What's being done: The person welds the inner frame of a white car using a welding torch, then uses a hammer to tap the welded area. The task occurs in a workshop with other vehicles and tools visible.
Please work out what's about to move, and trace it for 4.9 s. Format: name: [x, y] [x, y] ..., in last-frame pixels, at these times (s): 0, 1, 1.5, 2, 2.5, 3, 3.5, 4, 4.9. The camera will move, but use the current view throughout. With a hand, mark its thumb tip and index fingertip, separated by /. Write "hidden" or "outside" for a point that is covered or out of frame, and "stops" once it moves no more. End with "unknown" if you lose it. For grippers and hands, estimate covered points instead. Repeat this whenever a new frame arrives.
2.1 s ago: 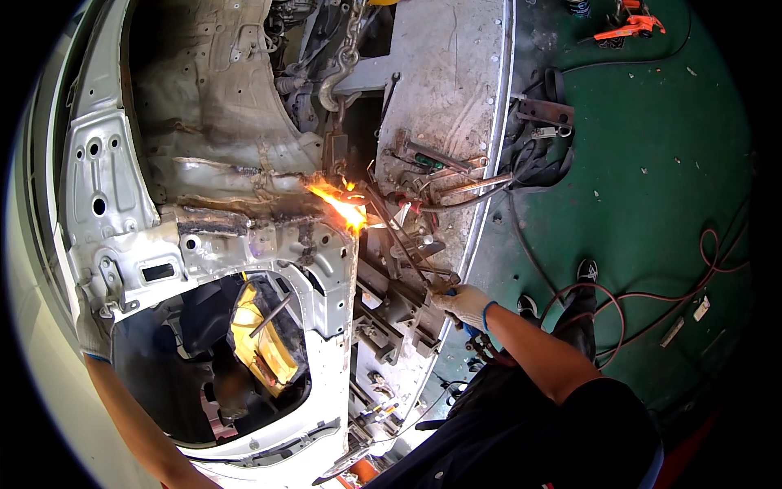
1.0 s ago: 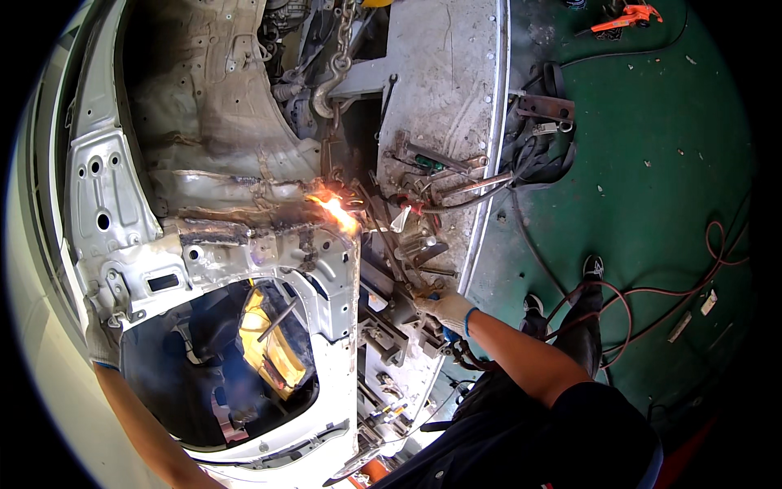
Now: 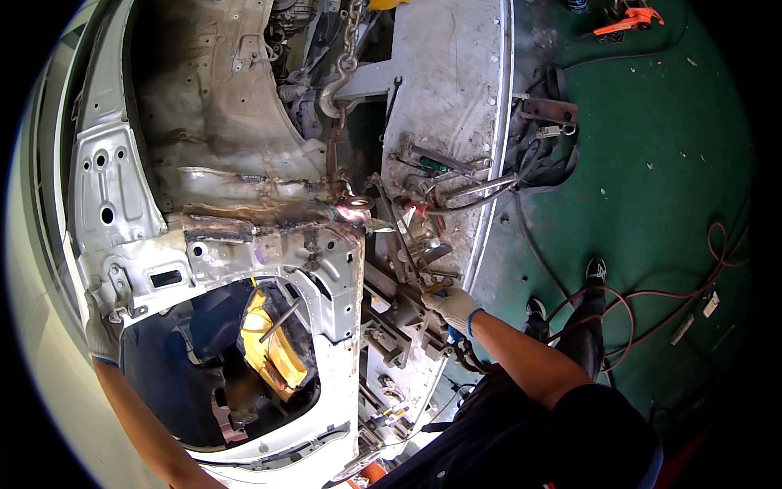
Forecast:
gas welding torch with blue handle: [409, 260] [405, 264] [410, 263] [416, 268] [417, 274] [420, 273] [417, 271] [414, 261] [411, 259]
right hand: [422, 297]/[430, 309] [423, 302]/[430, 312] [427, 302]/[432, 312] [432, 307]/[440, 318] [437, 316]/[439, 321] [438, 313]/[438, 319] [437, 311]/[438, 318] [432, 300]/[440, 310] [430, 297]/[434, 303]

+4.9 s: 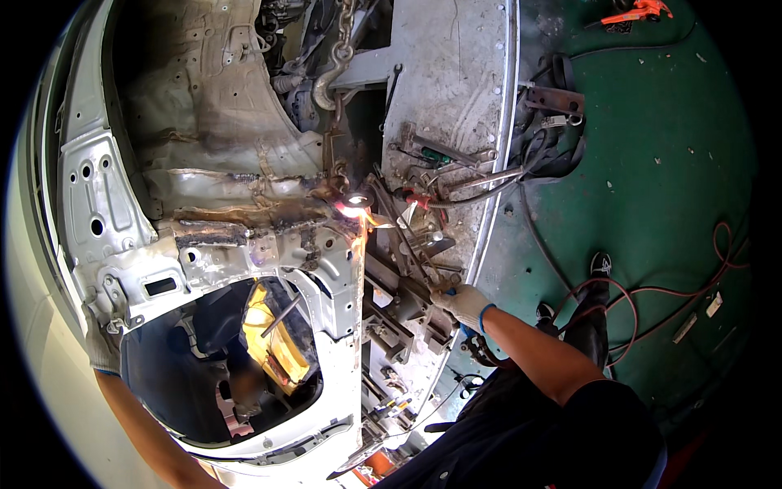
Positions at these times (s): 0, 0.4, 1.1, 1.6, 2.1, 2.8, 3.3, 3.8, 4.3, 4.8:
gas welding torch with blue handle: [413, 257] [412, 254] [422, 258] [441, 261] [447, 266] [437, 282] [444, 251] [451, 230] [421, 251] [409, 247]
left hand: [84, 304]/[95, 288] [82, 303]/[94, 289] [87, 302]/[100, 289] [110, 335]/[113, 319] [324, 355]/[317, 351] [331, 354]/[322, 352] [338, 342]/[335, 341] [307, 336]/[301, 337] [86, 328]/[70, 331] [93, 282]/[81, 273]
right hand: [433, 296]/[437, 302] [427, 292]/[432, 299] [439, 295]/[448, 309] [458, 288]/[466, 298] [460, 290]/[468, 302] [448, 310]/[454, 317] [446, 285]/[453, 277] [456, 273]/[466, 270] [442, 291]/[457, 290] [431, 280]/[449, 280]

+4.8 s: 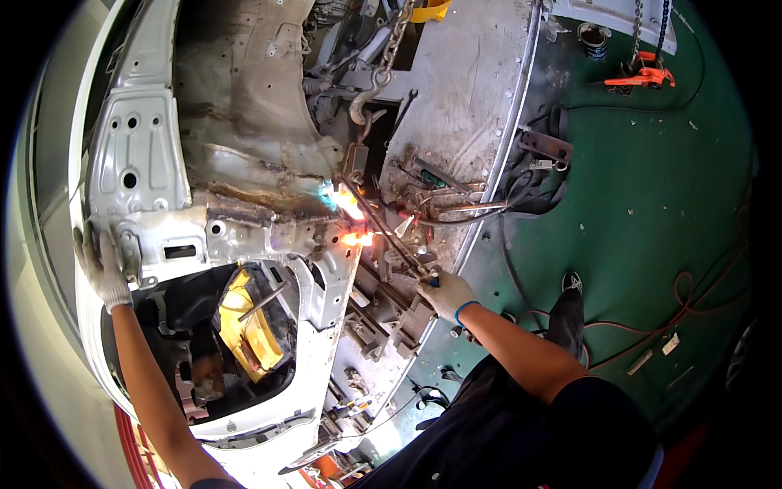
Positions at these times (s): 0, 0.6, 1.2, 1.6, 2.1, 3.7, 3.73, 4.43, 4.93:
gas welding torch with blue handle: [403, 253] [387, 265] [385, 265] [385, 268] [385, 268] [385, 268] [386, 268] [388, 266] [401, 266]
right hand: [419, 284]/[433, 287] [407, 302]/[422, 305] [402, 302]/[414, 301] [401, 303]/[414, 304] [402, 305]/[415, 306] [403, 304]/[415, 304] [404, 305]/[416, 304] [409, 300]/[421, 299] [419, 299]/[430, 295]

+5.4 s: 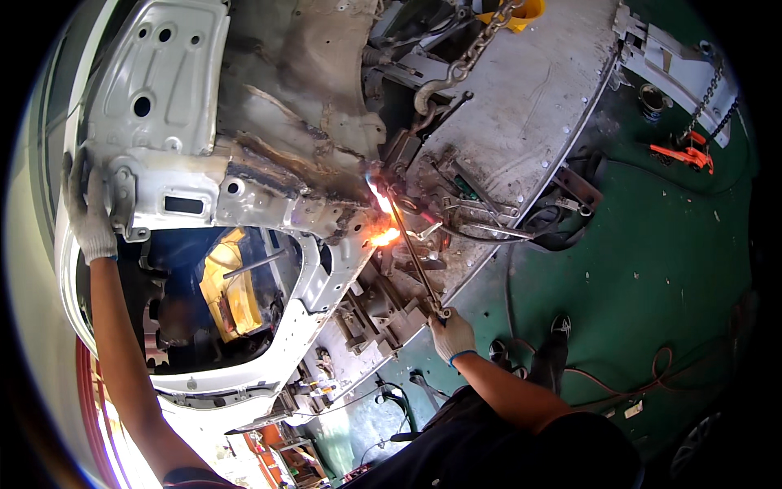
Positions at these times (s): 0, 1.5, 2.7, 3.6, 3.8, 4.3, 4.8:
gas welding torch with blue handle: [423, 276] [413, 272] [416, 274] [404, 265] [406, 266] [404, 266] [400, 260]
right hand: [433, 314]/[442, 314] [423, 317]/[431, 317] [428, 321]/[435, 321] [415, 305]/[422, 306] [417, 309]/[424, 312] [414, 309]/[423, 308] [411, 303]/[422, 304]

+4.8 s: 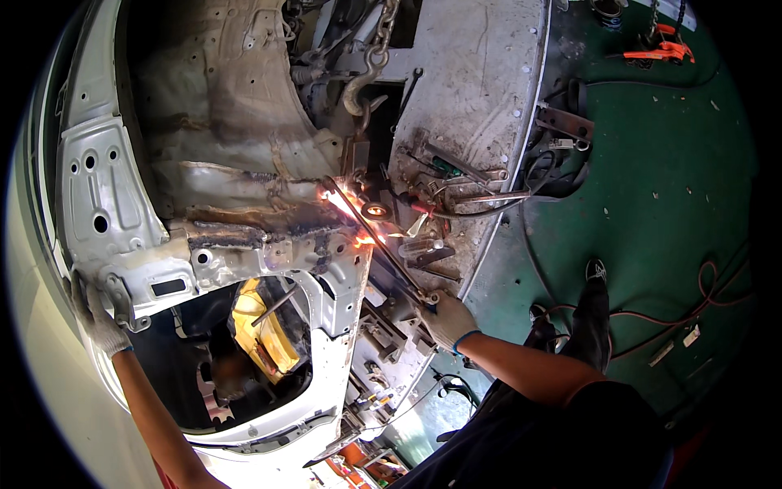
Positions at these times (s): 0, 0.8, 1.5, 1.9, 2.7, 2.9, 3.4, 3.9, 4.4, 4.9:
gas welding torch with blue handle: [396, 267] [399, 265] [407, 281] [408, 283] [418, 293] [420, 295] [419, 284] [425, 281] [425, 268] [482, 259]
right hand: [419, 306]/[432, 303] [419, 309]/[430, 305] [432, 323]/[441, 322] [433, 323]/[440, 318] [439, 330]/[449, 326] [440, 335]/[448, 334] [428, 330]/[430, 333] [431, 325]/[438, 332] [431, 306]/[440, 316] [467, 309]/[472, 311]

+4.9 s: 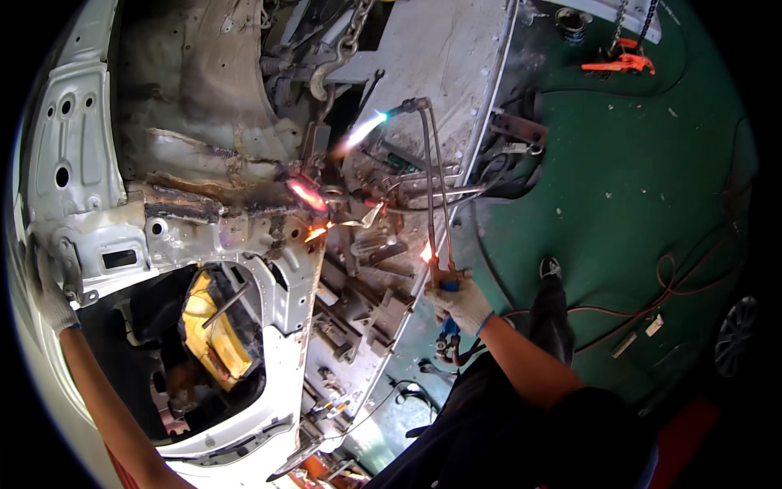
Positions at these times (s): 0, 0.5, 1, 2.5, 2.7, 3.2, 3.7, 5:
gas welding torch with blue handle: [439, 242] [485, 242] [497, 265] [441, 254] [460, 258] [445, 251] [379, 256] [379, 253]
left hand: [39, 254]/[31, 237] [492, 322]/[478, 286] [500, 334]/[498, 318] [462, 295]/[453, 295] [475, 302]/[472, 303] [423, 306]/[415, 290] [418, 447]/[416, 445] [432, 443]/[433, 434]
right hand: [425, 292]/[431, 294] [464, 338]/[468, 329] [475, 360]/[485, 349] [441, 324]/[445, 313] [460, 335]/[465, 328] [435, 293]/[444, 302] [382, 297]/[394, 303] [388, 294]/[394, 293]

